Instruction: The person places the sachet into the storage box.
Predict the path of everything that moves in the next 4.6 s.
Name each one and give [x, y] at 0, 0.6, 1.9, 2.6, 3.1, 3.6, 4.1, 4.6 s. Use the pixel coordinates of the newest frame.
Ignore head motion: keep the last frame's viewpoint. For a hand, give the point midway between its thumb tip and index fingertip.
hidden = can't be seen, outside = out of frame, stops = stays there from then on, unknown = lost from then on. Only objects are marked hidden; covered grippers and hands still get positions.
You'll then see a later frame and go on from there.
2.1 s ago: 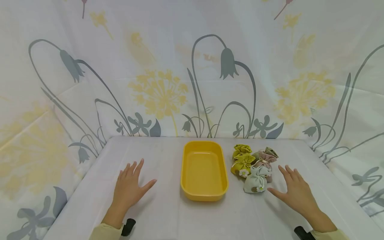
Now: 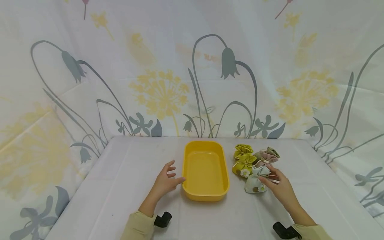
pale blue sachet: [256, 182] [256, 182] [249, 179] [243, 169] [238, 162] [228, 158] [217, 155] [207, 151]
right hand: [264, 170] [263, 171] [257, 167] [248, 157] [244, 151] [235, 146] [223, 143] [213, 140]

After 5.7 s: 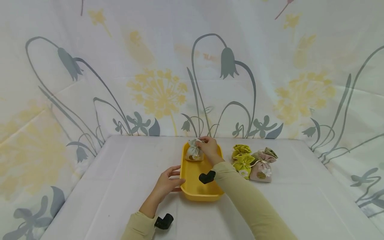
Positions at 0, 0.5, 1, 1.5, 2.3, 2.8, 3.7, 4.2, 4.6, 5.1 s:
right hand: [198, 140] [203, 142] [205, 146] [205, 155] [224, 167] [239, 171] [262, 172] [270, 169] [272, 167] [273, 164]

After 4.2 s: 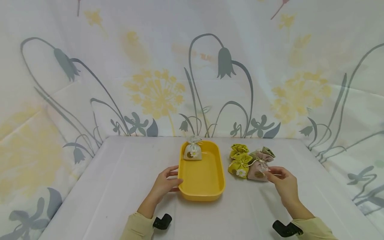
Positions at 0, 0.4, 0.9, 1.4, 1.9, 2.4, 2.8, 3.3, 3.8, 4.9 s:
pink sachet: [259, 168] [259, 168] [259, 168] [259, 168] [258, 168] [258, 170] [258, 173] [257, 177] [254, 180] [233, 170]
right hand: [267, 169] [269, 166] [271, 163] [266, 161] [265, 159] [261, 160] [263, 163] [265, 166] [262, 168] [241, 158]

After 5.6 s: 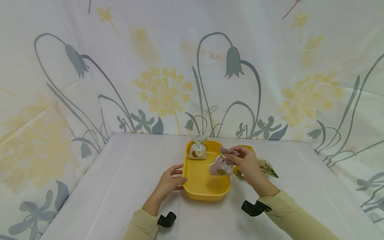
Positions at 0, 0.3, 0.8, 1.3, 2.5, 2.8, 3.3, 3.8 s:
pink sachet: [221, 165] [214, 163] [206, 160] [199, 158] stops
right hand: [228, 153] [221, 152] [211, 149] [203, 148] [204, 149] [208, 153] [212, 163] [220, 171]

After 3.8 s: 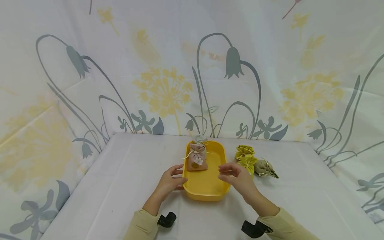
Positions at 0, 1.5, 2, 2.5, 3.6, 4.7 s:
right hand: [220, 171] [256, 185] [265, 185] [273, 181] [272, 172] [273, 165]

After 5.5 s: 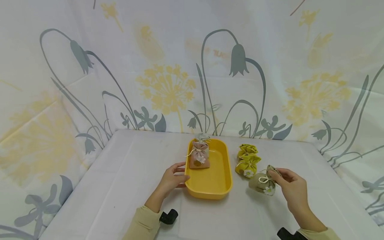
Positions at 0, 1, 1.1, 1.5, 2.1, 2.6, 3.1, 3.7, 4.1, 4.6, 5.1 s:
olive green sachet: [263, 183] [238, 175] [236, 174] [228, 171] [212, 166] [202, 168] [198, 169] stops
right hand: [271, 169] [247, 160] [245, 160] [236, 157] [217, 152] [206, 154] [200, 156] [202, 160] [211, 162] [223, 167] [236, 170]

